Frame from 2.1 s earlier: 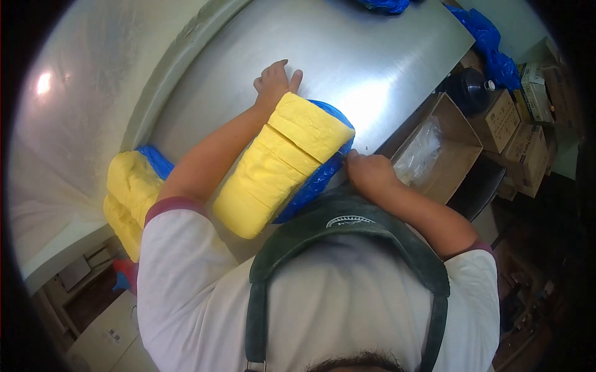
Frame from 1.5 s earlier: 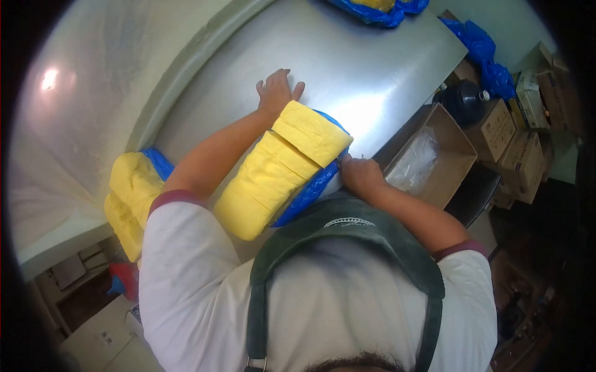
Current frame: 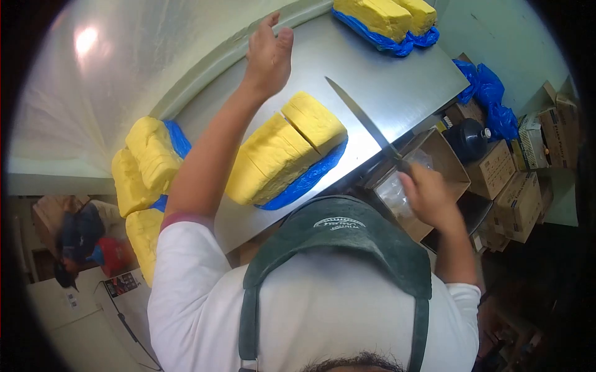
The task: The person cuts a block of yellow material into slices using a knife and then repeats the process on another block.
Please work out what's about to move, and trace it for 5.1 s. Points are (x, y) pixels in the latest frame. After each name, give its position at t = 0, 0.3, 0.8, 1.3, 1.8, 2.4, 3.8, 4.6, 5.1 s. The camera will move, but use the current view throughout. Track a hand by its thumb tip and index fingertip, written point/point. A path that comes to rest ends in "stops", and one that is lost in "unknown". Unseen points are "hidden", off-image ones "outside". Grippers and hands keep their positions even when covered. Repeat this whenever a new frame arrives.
large kitchen knife: (374, 132) (327, 117) (326, 119) (325, 123) (327, 132) (339, 150) (341, 156) (339, 156) (338, 152)
left hand: (289, 30)/(275, 12) (306, 28)/(285, 13) (312, 40)/(295, 25) (319, 49)/(305, 42) (319, 61)/(311, 61) (321, 71)/(314, 73) (323, 89)/(314, 74) (354, 126)/(340, 119) (348, 126)/(344, 113)
right hand: (401, 174)/(407, 176) (350, 152)/(362, 153) (348, 150)/(360, 153) (347, 148)/(357, 152) (344, 148)/(353, 153) (343, 150)/(352, 152) (346, 154)/(349, 158) stops

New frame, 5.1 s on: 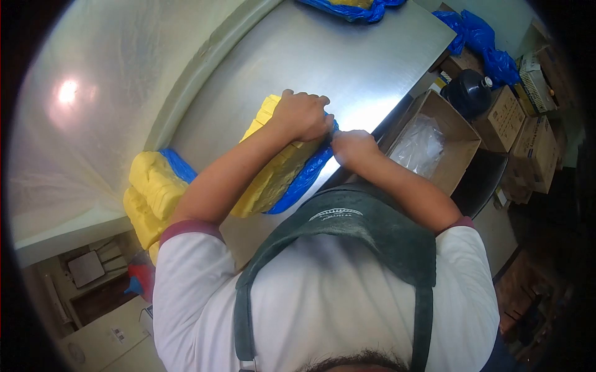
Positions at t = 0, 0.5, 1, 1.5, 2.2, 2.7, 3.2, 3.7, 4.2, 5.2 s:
large kitchen knife: (332, 139) (368, 161) (373, 84) (343, 82) (361, 90) stops
yellow block on blue plastic: (278, 166) (278, 166) (278, 166) (272, 158) (220, 233) (211, 249) (199, 241) stops
open cardboard box with clear plastic: (429, 144) (429, 144) (429, 144) (429, 144) (429, 144) (429, 144) (429, 144) (429, 144) (436, 148) (446, 142)
left hand: (329, 115)/(323, 101) (330, 117)/(323, 100) (177, 110)/(194, 81) (246, 235)/(266, 225) (209, 278)/(215, 264) (241, 297)/(243, 276) (231, 295)/(237, 275) (293, 231)/(296, 233) (331, 208)/(330, 210) (357, 159)/(358, 165)
right hand: (338, 143)/(341, 144) (394, 188)/(404, 187) (383, 112)/(392, 108) (315, 89)/(300, 112) (268, 200)/(260, 200) (272, 249)/(250, 249) (280, 194)/(263, 189) (494, 171)/(512, 171) (484, 184)/(485, 190) (493, 181)/(496, 185)

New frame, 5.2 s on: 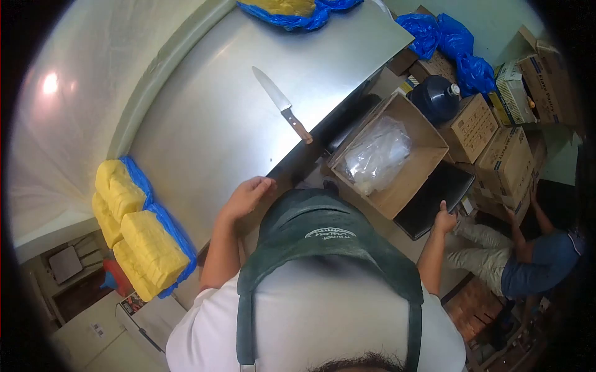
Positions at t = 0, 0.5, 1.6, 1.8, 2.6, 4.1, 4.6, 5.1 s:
large kitchen knife: (283, 105) (283, 105) (279, 101) (305, 91) (407, 81) (202, 148) (202, 148) (209, 148)
yellow block on blue plastic: (282, 7) (282, 7) (282, 7) (282, 7) (262, 2) (185, 121) stops
black chair: (435, 199) (436, 196) (440, 180) stops
open cardboard box with clear plastic: (388, 155) (391, 153) (383, 138) stops
left hand: (268, 179)/(274, 183) (224, 153)/(235, 155) (233, 42)/(243, 42) (273, 28)/(279, 32) (283, 38)/(282, 37) (132, 109)/(140, 106) (137, 104)/(145, 102) (161, 99)/(167, 103)
right hand: (444, 198)/(448, 202) (445, 194)/(453, 206) (285, 124)/(300, 110) (309, 111)/(322, 110) (392, 104)/(395, 104) (211, 169)/(220, 163) (210, 169)/(222, 163) (213, 169)/(225, 164)

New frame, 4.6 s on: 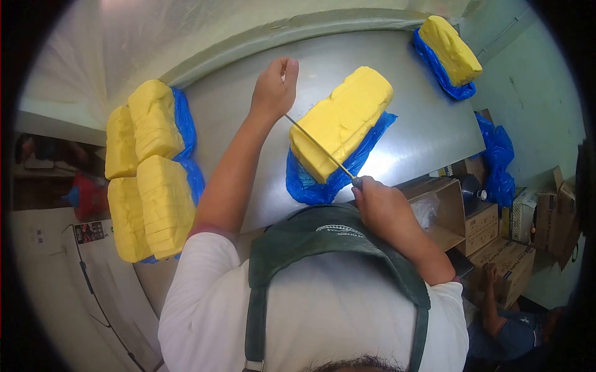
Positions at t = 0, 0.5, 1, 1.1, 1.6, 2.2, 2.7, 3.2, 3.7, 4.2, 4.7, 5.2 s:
large kitchen knife: (326, 153) (325, 154) (328, 162) (328, 165) (334, 181) (323, 172) (323, 172) (406, 189) (332, 135) (332, 135) (329, 138) (328, 143)
left hand: (297, 60)/(291, 62) (315, 75)/(304, 79) (315, 91)/(305, 98) (315, 94)/(305, 101) (313, 112)/(303, 100) (328, 90)/(298, 76) (340, 118)/(300, 90) (282, 102)/(274, 84) (304, 34)/(290, 25) (322, 43)/(305, 34) (331, 62)/(316, 58) (327, 72)/(318, 72)
right hand: (356, 189)/(365, 189) (353, 188)/(364, 190) (347, 187)/(355, 190) (346, 187)/(353, 190) (341, 189)/(345, 189) (332, 183)/(335, 182) (333, 186)/(335, 185) (432, 231)/(434, 235) (357, 174)/(368, 177) (355, 172)/(366, 176) (350, 172)/(359, 177) (344, 169)/(351, 173)

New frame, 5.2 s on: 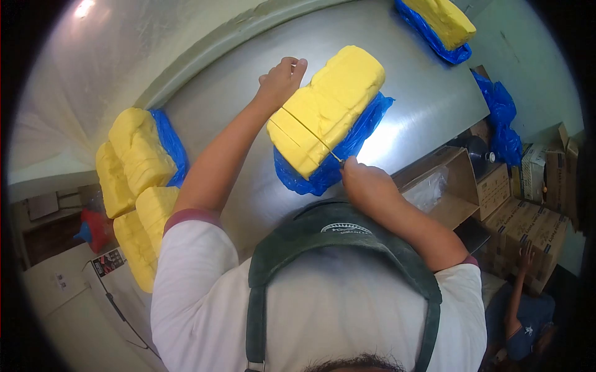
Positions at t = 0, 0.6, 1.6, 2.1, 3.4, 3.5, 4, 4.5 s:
large kitchen knife: (321, 141) (332, 159) (333, 160) (386, 197) (329, 128) (328, 128) (327, 132) (341, 151)
left hand: (305, 61)/(296, 62) (308, 82)/(297, 77) (336, 120)/(285, 88) (326, 119)/(283, 91) (316, 35)/(298, 26) (316, 39)/(300, 31) (313, 53)/(302, 51) (316, 69)/(304, 65)
right hand: (344, 169)/(352, 171) (342, 168)/(345, 168) (342, 166)/(345, 164) (424, 222)/(429, 221) (360, 165)/(373, 167) (359, 164)/(370, 166) (352, 158)/(361, 161) (351, 161)/(354, 162)

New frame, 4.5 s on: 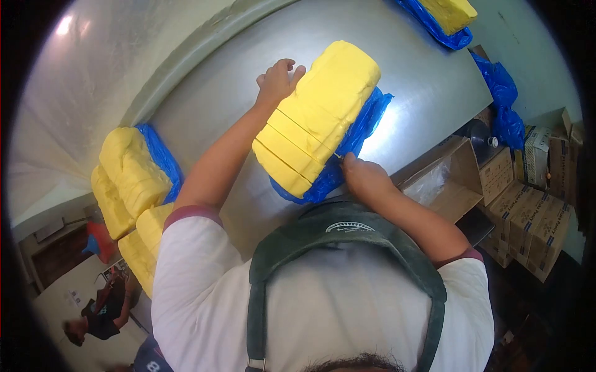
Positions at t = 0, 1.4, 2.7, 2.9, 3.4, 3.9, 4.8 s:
large kitchen knife: (337, 155) (336, 162) (335, 139) (334, 139) (332, 139) (326, 136) (342, 154)
left hand: (304, 67)/(290, 62) (338, 141)/(273, 104) (294, 12)/outside (305, 23)/(273, 2) (309, 30)/(284, 10) (305, 46)/(298, 40) (311, 77)/(303, 66)
right hand: (349, 167)/(352, 166) (344, 170)/(347, 169) (370, 178)/(384, 177) (368, 178)/(382, 176) (365, 178)/(378, 178) (354, 168)/(364, 170) (353, 162)/(357, 163)

